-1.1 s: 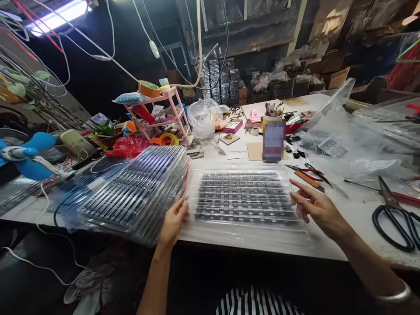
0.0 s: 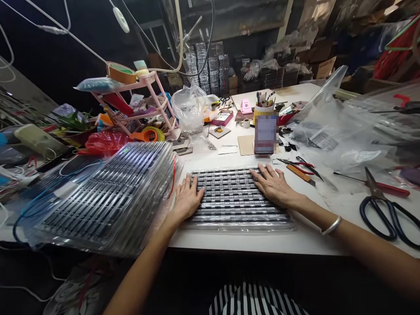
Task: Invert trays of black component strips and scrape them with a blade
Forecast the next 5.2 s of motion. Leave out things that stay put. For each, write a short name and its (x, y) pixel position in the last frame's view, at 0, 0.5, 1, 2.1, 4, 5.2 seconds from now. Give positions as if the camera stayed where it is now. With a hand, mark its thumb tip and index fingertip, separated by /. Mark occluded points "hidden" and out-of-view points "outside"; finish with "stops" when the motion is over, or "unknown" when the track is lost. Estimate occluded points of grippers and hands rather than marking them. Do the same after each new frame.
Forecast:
clear ribbed plastic tray: (235, 196) (236, 200) (233, 208) (233, 208) hidden hidden
tray of black component strips: (115, 187) (115, 187) (113, 191) (121, 188) (237, 194) (237, 194)
clear ribbed plastic tray: hidden hidden hidden hidden (274, 146) (291, 150)
left hand: (203, 188)/(196, 176) (204, 193)/(199, 177) (51, 262)/(63, 228) (22, 244)/(38, 236) (182, 189)/(185, 185) (218, 171)/(217, 175)
right hand: (257, 182)/(251, 172) (250, 185)/(247, 171) (165, 159)/(161, 153) (208, 161)/(204, 158) (320, 183)/(305, 174) (320, 193)/(317, 188)

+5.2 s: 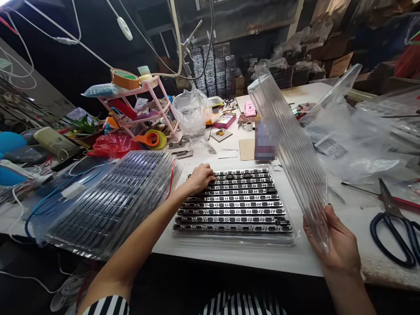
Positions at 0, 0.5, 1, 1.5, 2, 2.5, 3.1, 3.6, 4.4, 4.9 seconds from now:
tray of black component strips: (233, 201) (233, 201) (233, 201) (233, 201) (233, 201) (233, 201) (233, 201) (233, 201) (235, 226) (234, 212)
clear ribbed plastic tray: (292, 157) (289, 150) (288, 137) (285, 131) (286, 135) (301, 154) (236, 195) (230, 201) (236, 224) (233, 219)
left hand: (216, 177)/(215, 180) (229, 176)/(229, 176) (248, 178)/(247, 183) (271, 188)/(270, 189) (289, 224)/(279, 224) (231, 195)/(232, 198) (162, 197)/(173, 194) (178, 205)/(181, 193) (175, 245)/(184, 226) (169, 227)/(174, 212)
right hand: (323, 207)/(320, 201) (322, 206)/(320, 200) (324, 206)/(323, 200) (325, 206)/(324, 198) (326, 207)/(321, 198) (326, 211)/(325, 203) (289, 192)/(291, 170) (282, 190)/(280, 184) (294, 202)/(280, 187) (296, 193)/(285, 182)

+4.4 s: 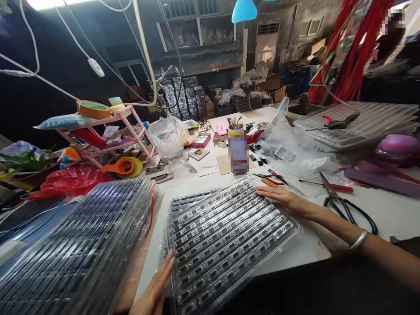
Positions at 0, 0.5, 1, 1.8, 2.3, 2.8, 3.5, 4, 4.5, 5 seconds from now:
tray of black component strips: (226, 241) (223, 225) (218, 221) (217, 230) (217, 225) (215, 221) stops
clear ribbed tray with green sticker: hidden (223, 220) (218, 215) (218, 224) (217, 220) (139, 194) (83, 235) stops
left hand: (164, 283)/(174, 256) (157, 260)/(161, 242) unknown
right hand: (270, 204)/(257, 193) (269, 195)/(260, 188) (250, 188)/(259, 197) (265, 219)/(261, 208) (261, 211)/(257, 203) (274, 201)/(263, 186) (264, 217)/(258, 204) (192, 289)/(194, 231) outside/(179, 253) (209, 273)/(212, 230)

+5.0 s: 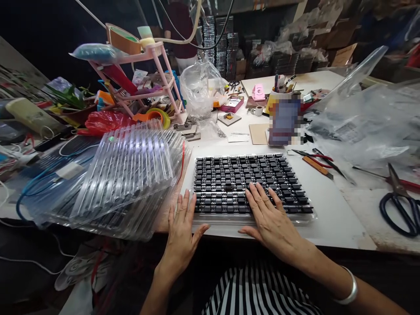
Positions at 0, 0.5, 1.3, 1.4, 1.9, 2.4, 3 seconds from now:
left hand: (206, 222)/(196, 195) (237, 211)/(229, 184) (244, 227)/(243, 193) (238, 216)/(236, 185) (232, 177)/(221, 160) (252, 176)/(244, 155) (268, 193)/(265, 167)
right hand: (238, 226)/(244, 192) (256, 224)/(261, 191) (268, 224)/(273, 194) (269, 224)/(273, 193) (292, 217)/(302, 187) (308, 201)/(317, 179) (298, 213)/(293, 187)

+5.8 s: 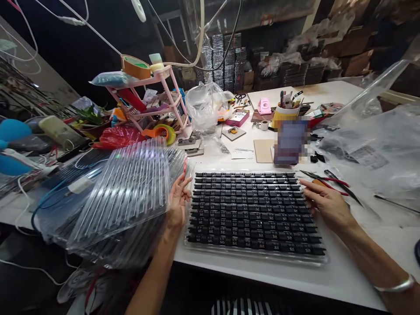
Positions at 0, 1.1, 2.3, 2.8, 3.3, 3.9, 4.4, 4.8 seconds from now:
orange-handled blade: (326, 184) (326, 184) (262, 187) (265, 195) (266, 194) (260, 193) (284, 190) (275, 199)
left hand: (178, 183)/(184, 175) (190, 180)/(194, 177) (273, 251)/(271, 226) (274, 250)/(271, 226) (273, 250)/(270, 226) (271, 249)/(270, 226) (260, 247)/(262, 227) (269, 250)/(270, 227)
right hand: (301, 188)/(296, 180) (300, 189)/(289, 186) (260, 199)/(252, 171) (257, 203)/(257, 185) (257, 202)/(256, 186) (250, 201)/(250, 183) (277, 187)/(270, 169) (266, 198)/(257, 179)

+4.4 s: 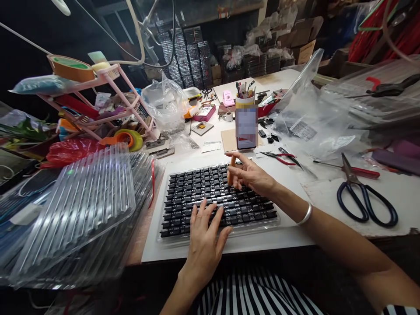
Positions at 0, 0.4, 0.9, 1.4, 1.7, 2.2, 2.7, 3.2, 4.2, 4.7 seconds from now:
orange-handled blade: (231, 171) (227, 181) (228, 181) (277, 184) stops
red-handled pliers: (285, 157) (285, 157) (285, 157) (285, 154) (283, 157) (298, 185) (222, 258) (228, 254) (230, 257) (252, 247)
small black component: hidden hidden hidden hidden (224, 198) (203, 206) (205, 213) (210, 215) (208, 212) (216, 222)
left hand: (225, 226)/(224, 208) (233, 226)/(232, 207) (233, 224)/(232, 207) (227, 204)/(233, 207) (222, 200)/(221, 195) (202, 205)/(206, 198) (203, 210)/(203, 204) (208, 211)/(207, 208) (205, 208)/(206, 201) (218, 227)/(215, 218)
right hand: (227, 171)/(225, 156) (224, 183)/(217, 167) (226, 175)/(222, 162) (280, 164)/(277, 163) (282, 163)/(280, 161) (304, 195)/(298, 208) (231, 255)/(225, 278) (236, 252)/(233, 278) (244, 250)/(241, 278) (266, 248)/(259, 270)

